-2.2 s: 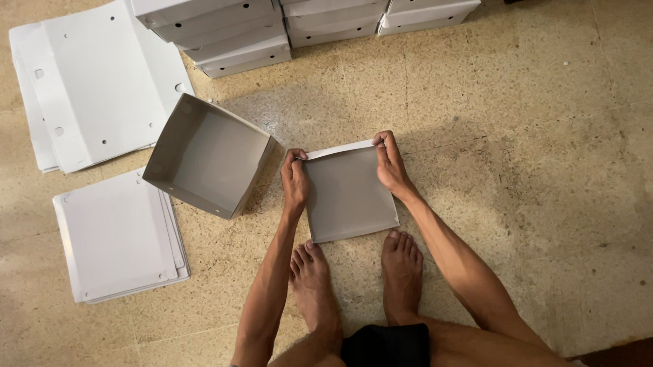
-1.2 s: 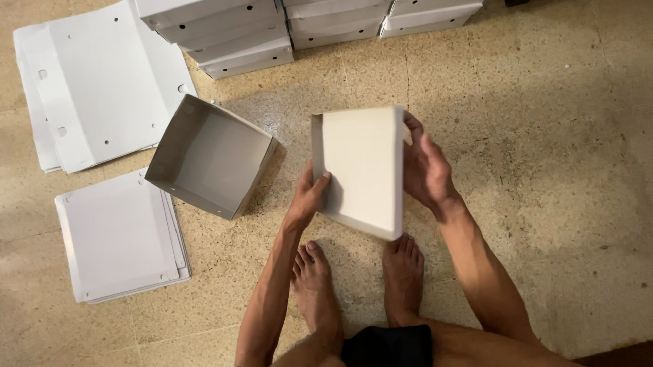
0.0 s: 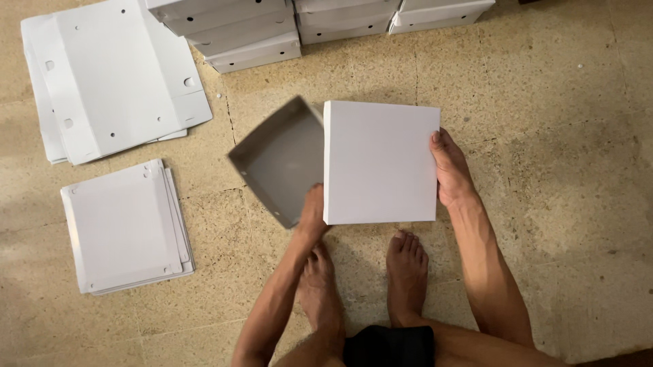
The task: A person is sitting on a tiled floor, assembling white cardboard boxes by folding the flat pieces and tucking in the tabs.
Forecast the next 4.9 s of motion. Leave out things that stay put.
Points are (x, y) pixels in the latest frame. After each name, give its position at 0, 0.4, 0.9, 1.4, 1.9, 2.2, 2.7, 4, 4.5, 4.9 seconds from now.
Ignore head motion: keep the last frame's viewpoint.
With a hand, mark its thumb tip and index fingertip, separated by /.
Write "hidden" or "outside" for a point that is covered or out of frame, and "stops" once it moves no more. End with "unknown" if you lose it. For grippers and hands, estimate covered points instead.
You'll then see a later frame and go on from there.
white cardboard box lid: (382, 163) (388, 164) (320, 163) (312, 160) (311, 157) (311, 158) (315, 153) (316, 152) (337, 204) (354, 235)
folded cardboard box base: (286, 161) (303, 162) hidden hidden hidden hidden hidden hidden hidden (350, 182)
left hand: (337, 201)/(342, 197) (318, 183)/(330, 174) (281, 189)/(276, 186) (280, 188)/(270, 182) (282, 180)/(267, 171) (287, 205)/(281, 210) (285, 206)/(283, 209) (268, 115)/(259, 104) (305, 150)/(309, 152) (341, 184)/(344, 170)
right hand: (431, 129)/(423, 122) (437, 128)/(427, 126) (339, 121)/(345, 115) (331, 114)/(338, 108) (342, 122)/(348, 116) (357, 150)/(357, 151) (371, 173)/(377, 182) (354, 106)/(364, 94) (347, 158)/(350, 158) (340, 201)/(352, 178)

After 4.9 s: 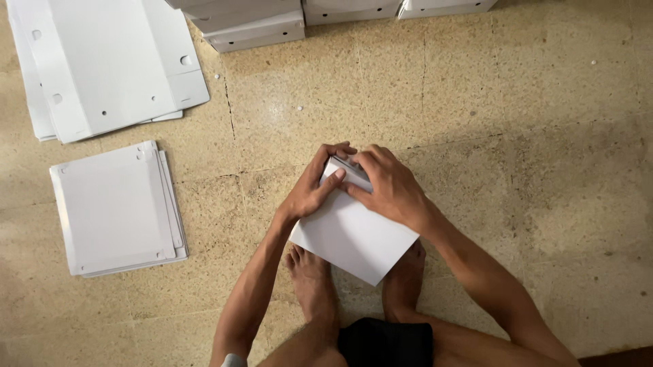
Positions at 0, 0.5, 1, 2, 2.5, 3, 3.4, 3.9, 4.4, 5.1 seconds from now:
white cardboard box lid: (355, 224) (355, 227) (356, 224) (368, 207) (366, 200) (367, 200) (368, 202) (366, 203) (364, 201) (354, 194)
folded cardboard box base: (353, 169) (348, 164) hidden hidden hidden hidden hidden hidden hidden (392, 150)
left hand: (344, 171)/(347, 157) (345, 177)/(351, 154) (339, 166)/(354, 152) (349, 200)/(315, 170) (350, 194)/(315, 176) (346, 205)/(320, 167) (345, 205)/(320, 169) (344, 208)/(321, 169) (341, 208)/(320, 168) (338, 203)/(310, 165)
right hand: (341, 188)/(354, 165) (344, 192)/(355, 172) (338, 182)/(356, 162) (412, 204)/(423, 181) (418, 176)/(417, 176) (413, 182)/(423, 184) (417, 184)/(427, 185) (418, 186)/(426, 187) (421, 180)/(421, 179) (409, 165)/(413, 168)

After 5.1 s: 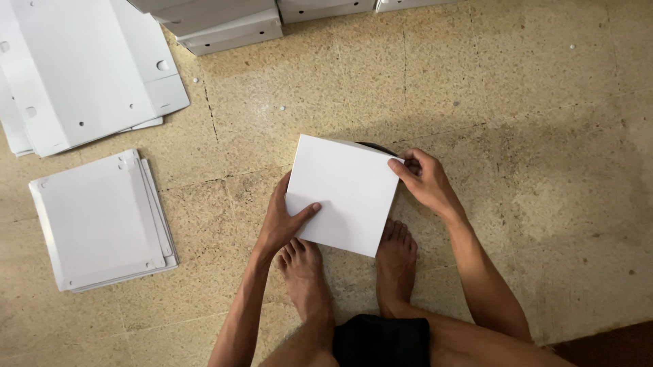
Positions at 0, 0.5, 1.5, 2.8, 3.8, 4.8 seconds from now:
white cardboard box lid: (342, 195) (339, 189) (333, 183) outside outside outside
folded cardboard box base: (377, 148) hidden hidden outside outside outside
left hand: (324, 205)/(294, 169) (314, 199)/(289, 171) (301, 211)/(283, 190) outside (194, 106)/(147, 73) (175, 89)/(153, 77)
right hand: (393, 163)/(398, 166) (379, 145)/(388, 142) (374, 188)/(388, 166) (365, 197)/(368, 176) (363, 197)/(364, 181) (361, 199)/(362, 183)

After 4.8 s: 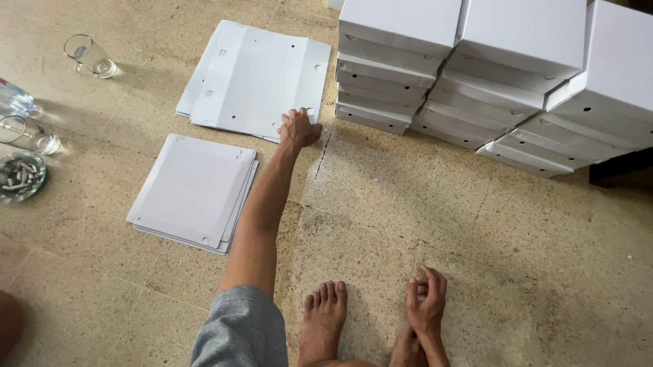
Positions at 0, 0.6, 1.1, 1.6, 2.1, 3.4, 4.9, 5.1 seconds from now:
flat white box blank with holes: (261, 82) (261, 82) (260, 82) (251, 43) (246, 48) (260, 84) (251, 84) (258, 75)
left hand: (315, 129)/(304, 114) (301, 133)/(300, 125) (283, 116)/(288, 121) (228, 64)/(227, 52) (220, 62)/(228, 71) (275, 116)/(241, 127) (245, 110)/(246, 108) (250, 109)/(249, 106)
right hand: (413, 280)/(419, 267) (413, 280)/(419, 267) (416, 281)/(421, 267) (417, 282)/(424, 269) (414, 282)/(421, 269) (416, 281)/(421, 267) (412, 276)/(419, 261) (402, 243)/(410, 227)

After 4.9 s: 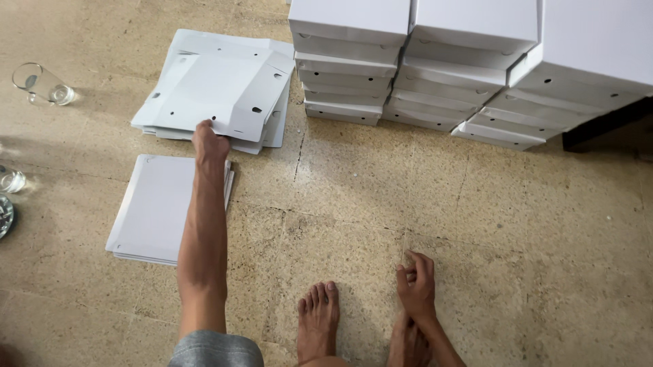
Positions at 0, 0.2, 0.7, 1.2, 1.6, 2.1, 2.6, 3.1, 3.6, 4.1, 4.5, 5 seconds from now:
flat white box blank with holes: (216, 94) (221, 83) (210, 79) (203, 82) (206, 73) (157, 13) (104, 63) (191, 125) (206, 164) (287, 164) (349, 218) (395, 214)
flat white box blank with holes: hidden (264, 90) (265, 87) (218, 137) (244, 149) (251, 108) (240, 75) (227, 104) stops
left hand: (213, 122)/(214, 120) (218, 120)/(217, 117) (212, 117)/(222, 113) (220, 111)/(214, 119) (210, 100)/(220, 96) (155, 20)/(157, 16) (193, 133)/(185, 127) (221, 216)/(223, 200) (223, 241)/(222, 226) (312, 254)/(307, 185) (390, 280)/(394, 235) (341, 216)/(334, 200)
right hand: (401, 268)/(406, 253) (386, 237)/(392, 220) (246, 101)/(265, 103) (259, 101)/(258, 110) (267, 128)/(267, 138) (271, 119)/(271, 123) (272, 146)/(284, 128) (288, 153)/(284, 150) (295, 181)/(292, 180) (336, 163)/(313, 153) (391, 197)/(385, 203) (462, 205)/(452, 230)

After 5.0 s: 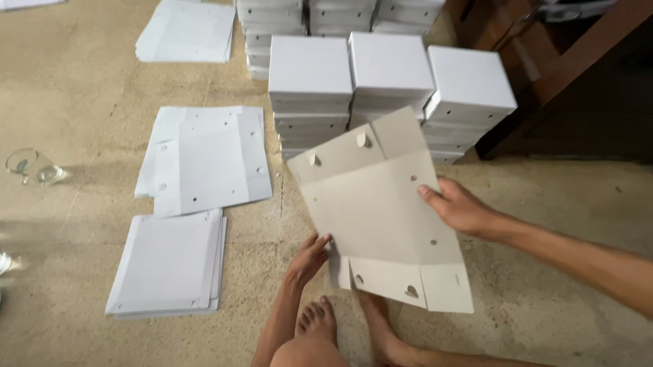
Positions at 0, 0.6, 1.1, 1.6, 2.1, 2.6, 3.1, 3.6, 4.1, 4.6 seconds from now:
flat white box blank with holes: (375, 214) (364, 235) (364, 230) (354, 227) (344, 228) (354, 230) (352, 216) (341, 215) stops
left hand: (334, 230)/(324, 224) (316, 236)/(313, 214) (325, 232)/(321, 205) (311, 217)/(315, 199) (306, 198)/(312, 190) (327, 201)/(328, 194) (380, 230)/(376, 218) (378, 264)/(376, 258) (367, 243)/(364, 248) (368, 255)/(369, 261)
right hand: (415, 186)/(414, 206) (415, 221)/(409, 221) (404, 228)/(403, 216) (402, 206)/(405, 201) (404, 231)/(401, 228) (410, 241)/(407, 235) (393, 258)/(394, 247) (383, 268)/(373, 260) (385, 241)/(382, 248) (373, 257)/(371, 258)

